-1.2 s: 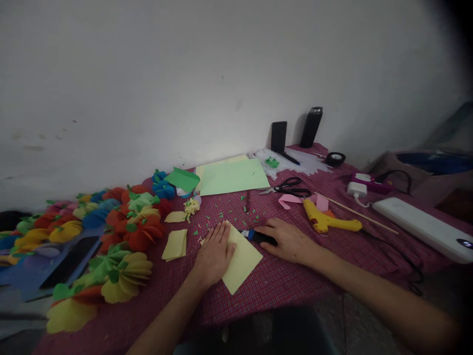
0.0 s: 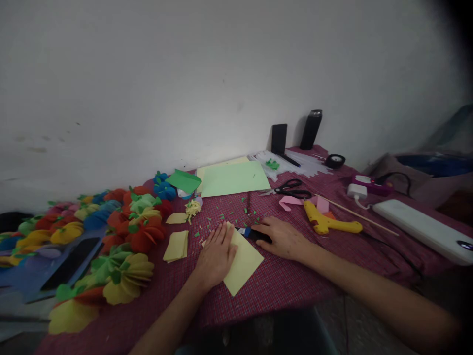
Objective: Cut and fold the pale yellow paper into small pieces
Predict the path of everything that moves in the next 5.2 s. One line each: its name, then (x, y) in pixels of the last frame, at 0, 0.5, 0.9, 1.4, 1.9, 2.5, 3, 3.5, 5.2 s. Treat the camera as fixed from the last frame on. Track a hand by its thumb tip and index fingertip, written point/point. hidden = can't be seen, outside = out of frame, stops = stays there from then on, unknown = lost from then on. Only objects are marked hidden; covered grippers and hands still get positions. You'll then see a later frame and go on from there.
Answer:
blue and black utility knife: (255, 235) (254, 233) (250, 232) (252, 231) (253, 226) (236, 214) (222, 208) (232, 208) (232, 208)
pale yellow paper sheet: (239, 259) (240, 260) (240, 260) (240, 260) (239, 260) (233, 258) (233, 258) (233, 260) (229, 255)
right hand: (259, 241)/(252, 228) (257, 239)/(251, 228) (253, 238)/(247, 227) (256, 237)/(249, 226) (258, 233)/(252, 222) (240, 222)/(239, 210) (228, 215)/(227, 208) (231, 228)/(231, 224) (238, 245)/(221, 223)

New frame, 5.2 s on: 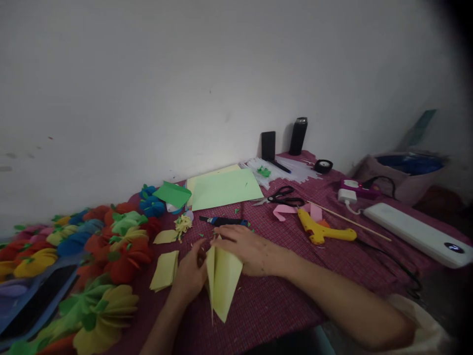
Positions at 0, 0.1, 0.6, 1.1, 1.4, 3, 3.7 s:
pale yellow paper sheet: (224, 280) (221, 278) (231, 285) (221, 254) (218, 262) (227, 271) (226, 270)
right hand: (233, 267)/(213, 244) (231, 255)/(218, 231) (228, 259)/(223, 234) (224, 244)/(223, 219) (226, 242)/(223, 230) unknown

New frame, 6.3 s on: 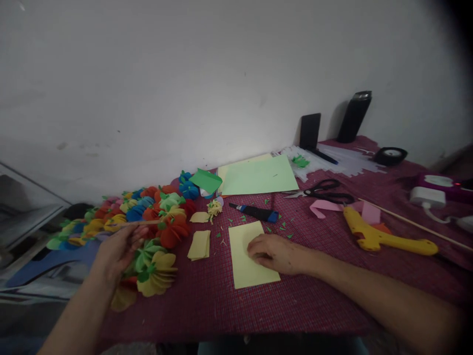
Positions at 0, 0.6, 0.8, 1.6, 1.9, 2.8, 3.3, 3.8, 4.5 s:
pale yellow paper sheet: (250, 256) (250, 256) (250, 256) (250, 256) (250, 256) (252, 256) (257, 261) (261, 268) (256, 261)
right hand: (259, 260)/(255, 264) (258, 260)/(254, 264) (258, 261)/(254, 264) (263, 256)/(251, 241) (264, 252)/(254, 239) (265, 240)/(255, 229) (262, 233)/(264, 239) (265, 237)/(272, 244) (263, 232)/(266, 240)

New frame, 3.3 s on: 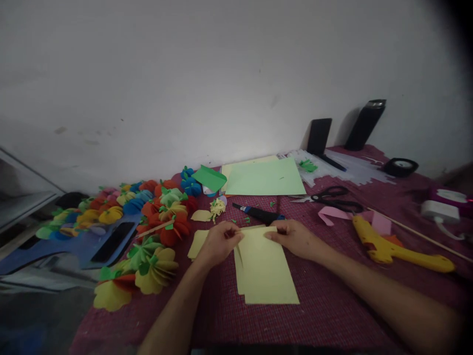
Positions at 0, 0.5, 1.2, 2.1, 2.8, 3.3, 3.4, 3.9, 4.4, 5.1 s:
wooden pencil: (155, 228) (155, 228) (155, 228) (155, 228) (185, 227) (211, 227) (249, 234) (314, 168) (292, 178) (307, 169)
right hand: (269, 237)/(271, 243) (272, 241)/(278, 249) (269, 236)/(271, 244) (268, 235)/(268, 227) (272, 238)/(264, 225) (270, 229)/(268, 221) (268, 229)/(263, 234) (303, 187)/(299, 187) (286, 201)/(281, 201) (314, 185)/(310, 184)

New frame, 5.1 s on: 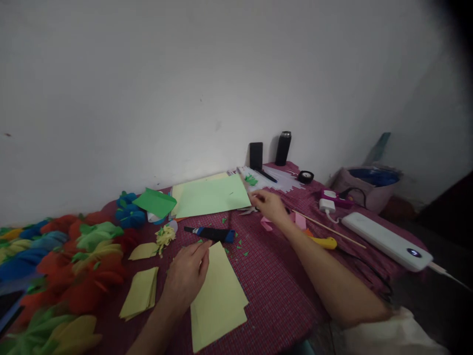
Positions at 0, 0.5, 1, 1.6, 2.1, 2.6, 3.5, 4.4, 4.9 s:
pale yellow paper sheet: (217, 293) (217, 293) (217, 293) (218, 293) (220, 300) (221, 303) (228, 237) (215, 264) (214, 269)
pale yellow paper sheet: hidden hidden hidden hidden hidden hidden (188, 259) (173, 254) (173, 254)
wooden pencil: (245, 186) (264, 190) (281, 194) (280, 201) stops
left hand: (207, 254)/(213, 243) (207, 255)/(213, 248) (198, 255)/(202, 247) (202, 268)/(200, 255) (203, 274)/(204, 272) (201, 262)/(202, 274) (184, 249)/(193, 257) (204, 259)/(211, 261) (198, 257)/(204, 251)

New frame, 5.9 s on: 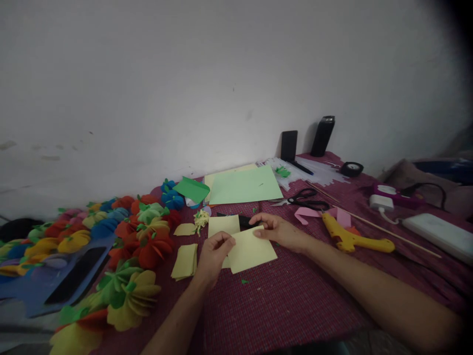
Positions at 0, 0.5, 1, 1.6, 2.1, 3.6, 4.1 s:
pale yellow paper sheet: (251, 249) (250, 268) (250, 270) (253, 273) (254, 258) (252, 277) (257, 273)
left hand: (234, 240)/(234, 243) (246, 248)/(247, 255) (245, 249)/(246, 256) (246, 249)/(249, 261) (237, 242)/(234, 254) (245, 249)/(244, 265) (247, 254)/(243, 267)
right hand: (257, 233)/(252, 226) (252, 248)/(244, 239) (252, 243)/(256, 253) (252, 248)/(255, 254) (256, 236)/(260, 242) (253, 251)/(255, 257) (256, 247)/(259, 253)

